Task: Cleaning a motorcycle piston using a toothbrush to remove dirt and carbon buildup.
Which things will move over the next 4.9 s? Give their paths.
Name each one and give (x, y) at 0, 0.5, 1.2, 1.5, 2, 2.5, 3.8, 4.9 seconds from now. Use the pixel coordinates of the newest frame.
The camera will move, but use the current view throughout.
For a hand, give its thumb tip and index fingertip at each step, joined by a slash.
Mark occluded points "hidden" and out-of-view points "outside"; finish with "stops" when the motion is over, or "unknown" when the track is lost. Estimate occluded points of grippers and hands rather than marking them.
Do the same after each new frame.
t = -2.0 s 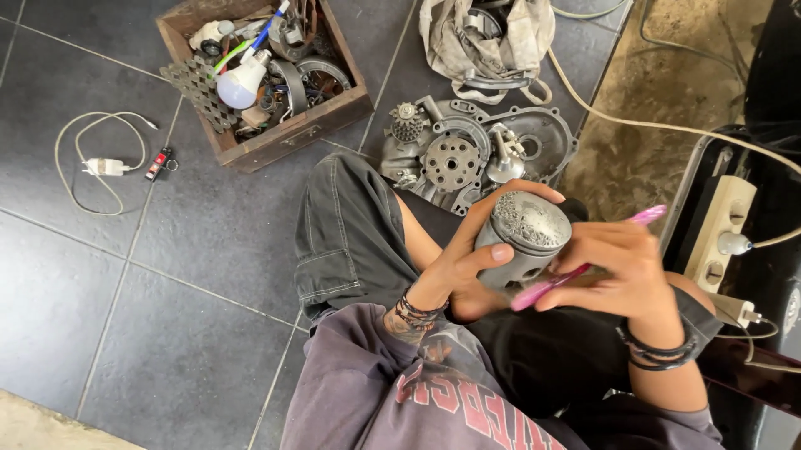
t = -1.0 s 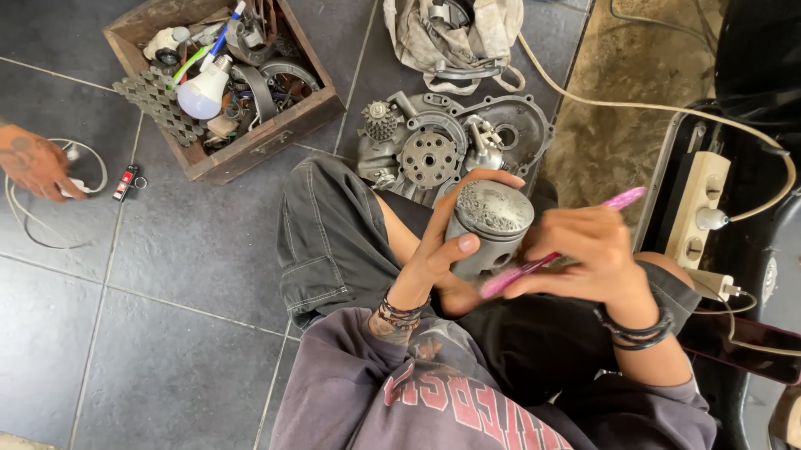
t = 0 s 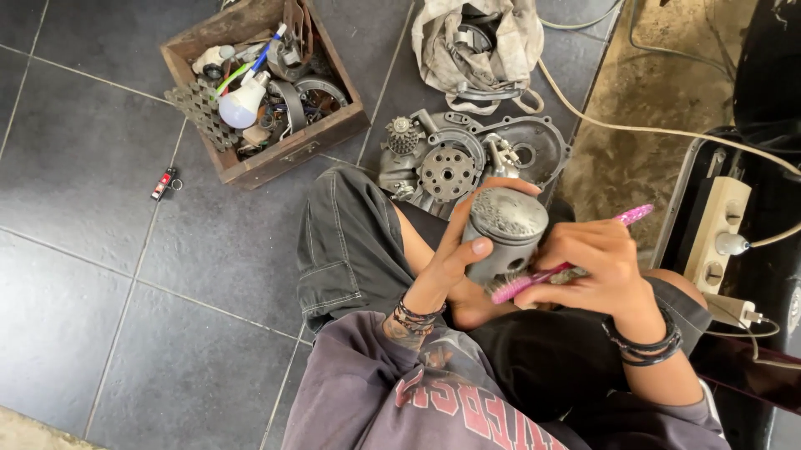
gray metal piston: (503, 234) (507, 250) (503, 241) (509, 243) (507, 232) (509, 237) (491, 216) (499, 209)
pink toothbrush: (572, 255) (604, 248) (601, 247) (625, 241) (585, 254) (634, 231) (598, 247) (579, 257)
left hand: (488, 249)/(527, 194) (495, 267)/(536, 208) (490, 255)/(529, 202) (497, 253)/(537, 201) (495, 240)/(533, 187) (494, 245)/(521, 188) (453, 233)/(487, 161) (527, 268)/(462, 186)
right hand: (512, 296)/(546, 275) (548, 278)/(585, 261) (538, 275)/(579, 262) (561, 272)/(593, 253) (515, 286)/(553, 267) (561, 250)/(608, 239) (579, 250)/(579, 234) (571, 254)/(559, 249)

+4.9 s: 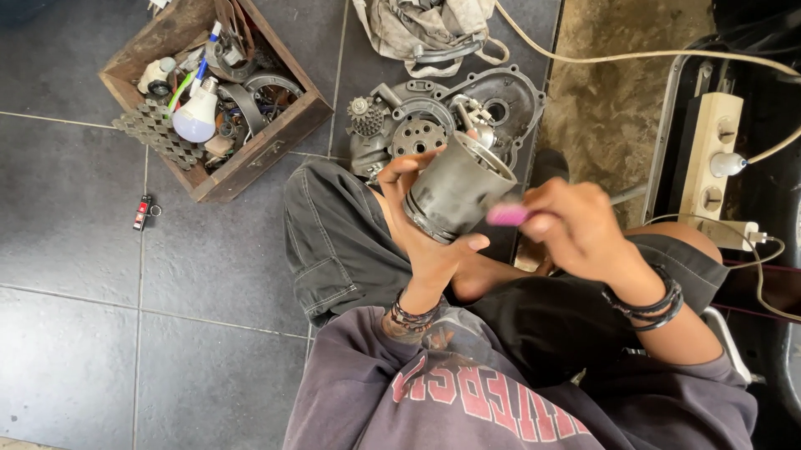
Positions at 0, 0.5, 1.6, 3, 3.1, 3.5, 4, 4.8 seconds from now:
gray metal piston: (457, 189) (474, 185) (490, 208) (538, 224) (537, 219) (539, 239) (514, 231) (507, 237)
pink toothbrush: (551, 222) (533, 234) (638, 166) (627, 227) (604, 243) (662, 221) (665, 216) (605, 243)
left hand: (494, 247)/(416, 169) (484, 262)/(441, 131) (519, 246)/(464, 178) (562, 243)/(546, 185) (572, 255)/(545, 185) (567, 273)/(551, 191) (484, 255)/(519, 173) (533, 293)/(509, 179)
right hand: (539, 224)/(532, 216) (528, 247)/(523, 225) (615, 161)/(615, 163) (544, 247)/(573, 234) (527, 261)/(559, 252) (592, 221)/(629, 221) (666, 208)/(672, 229) (592, 243)/(580, 223)

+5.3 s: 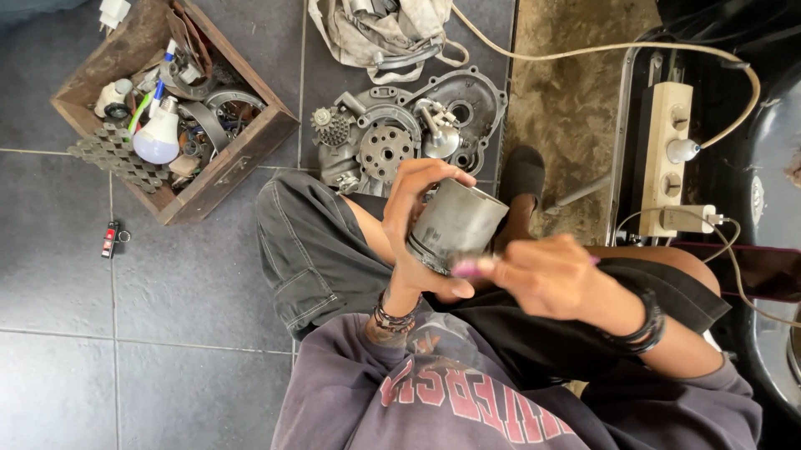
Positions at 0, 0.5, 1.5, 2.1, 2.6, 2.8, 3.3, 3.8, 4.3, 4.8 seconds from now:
gray metal piston: (456, 226) (452, 233) (450, 235) (464, 246) (508, 209) (513, 208) (539, 226) (501, 211) (487, 207) (477, 211)
pink toothbrush: (523, 265) (510, 275) (529, 236) (572, 211) (563, 193) (570, 204) (606, 203) (616, 204) (542, 259) (565, 237)
left hand: (489, 299)/(458, 175) (423, 273)/(463, 183) (477, 294)/(434, 197) (435, 268)/(424, 185) (509, 238)/(467, 227) (510, 243)/(465, 228) (544, 254)/(537, 177) (457, 187)/(514, 143) (451, 197)/(485, 136) (444, 199)/(485, 139)
right hand: (505, 266)/(484, 259) (480, 279)/(479, 276) (527, 241)/(507, 235) (540, 226)/(571, 164) (542, 234)/(566, 142) (522, 246)/(574, 147) (568, 257)/(579, 180) (604, 198)/(596, 187) (523, 261)/(507, 248) (537, 214)/(503, 212)

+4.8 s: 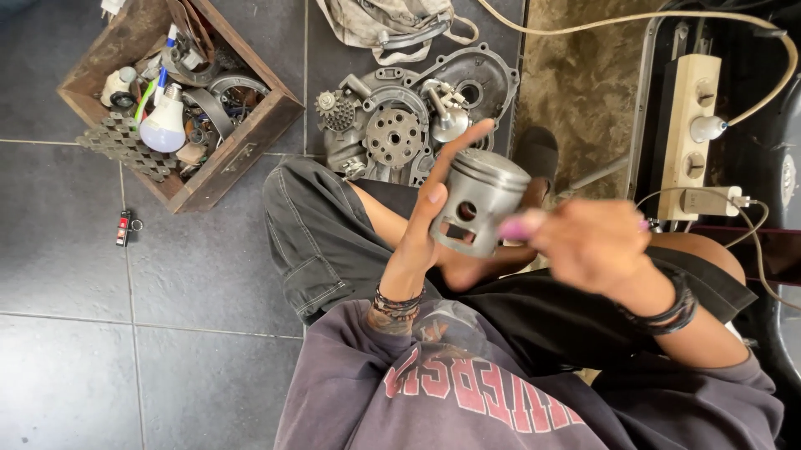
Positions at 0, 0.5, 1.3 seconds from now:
pink toothbrush: (573, 228) (554, 240) (550, 254)
left hand: (443, 192)/(487, 127) (453, 201)/(500, 136) (439, 208)/(486, 133)
right hand: (543, 203)/(508, 201) (524, 235)/(516, 230) (521, 260)/(496, 257)

